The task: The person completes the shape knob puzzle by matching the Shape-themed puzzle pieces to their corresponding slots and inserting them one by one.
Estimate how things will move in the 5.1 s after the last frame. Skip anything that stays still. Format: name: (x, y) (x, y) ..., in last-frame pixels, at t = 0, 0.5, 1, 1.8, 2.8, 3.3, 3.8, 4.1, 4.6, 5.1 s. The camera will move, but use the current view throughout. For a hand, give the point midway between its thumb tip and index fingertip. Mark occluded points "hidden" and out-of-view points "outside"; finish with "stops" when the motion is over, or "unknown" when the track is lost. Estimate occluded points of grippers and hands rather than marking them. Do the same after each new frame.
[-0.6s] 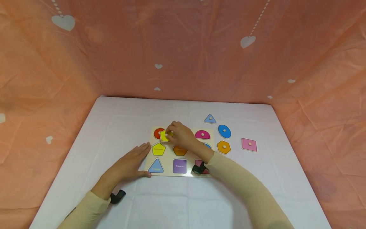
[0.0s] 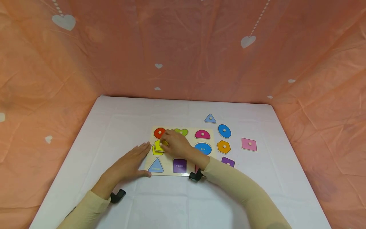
right hand: (158, 145) (155, 148) (155, 148) (155, 148) (159, 145) (169, 139) (182, 137) (191, 137) (208, 140) (219, 145)

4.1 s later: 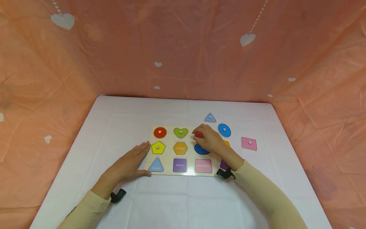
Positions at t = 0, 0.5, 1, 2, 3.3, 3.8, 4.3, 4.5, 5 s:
orange hexagon puzzle piece: (226, 144) (226, 144) (226, 144) (223, 146) (204, 141) (195, 144) (187, 147) (184, 147) (180, 148)
right hand: (191, 136) (208, 139) (219, 144) (222, 147) (204, 142) (193, 145) (185, 148) (183, 148) (179, 148)

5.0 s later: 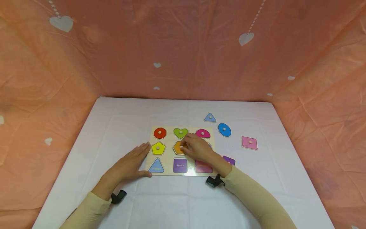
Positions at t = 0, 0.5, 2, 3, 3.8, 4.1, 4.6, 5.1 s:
right hand: (179, 149) (178, 149) (180, 148) (205, 135) (219, 130) (221, 128) stops

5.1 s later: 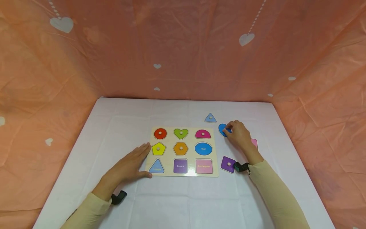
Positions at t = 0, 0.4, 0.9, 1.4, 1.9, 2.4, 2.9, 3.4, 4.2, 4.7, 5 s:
blue oval puzzle piece: (225, 130) (225, 130) (224, 129) (221, 130) (218, 132) (215, 134) (212, 138) (207, 144) (204, 147) stops
right hand: (223, 130) (223, 131) (223, 130) (220, 131) (217, 133) (213, 135) (210, 139) (206, 144) (202, 149) stops

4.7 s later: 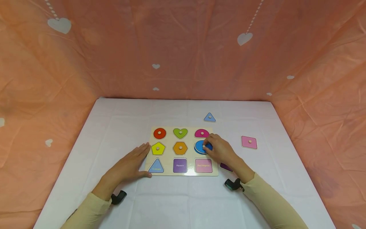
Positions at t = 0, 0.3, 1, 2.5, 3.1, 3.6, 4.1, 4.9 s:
right hand: (201, 148) (201, 149) (200, 149) (204, 136) (209, 126) (211, 121) (210, 118) (209, 119)

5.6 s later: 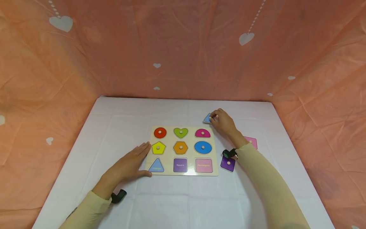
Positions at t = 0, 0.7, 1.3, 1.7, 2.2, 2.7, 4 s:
light blue triangle puzzle piece: (208, 119) (200, 122) (190, 130) (184, 136) (176, 146) (167, 156) (154, 167)
right hand: (208, 119) (200, 123) (190, 131) (184, 136) (175, 146) (166, 156) (153, 166)

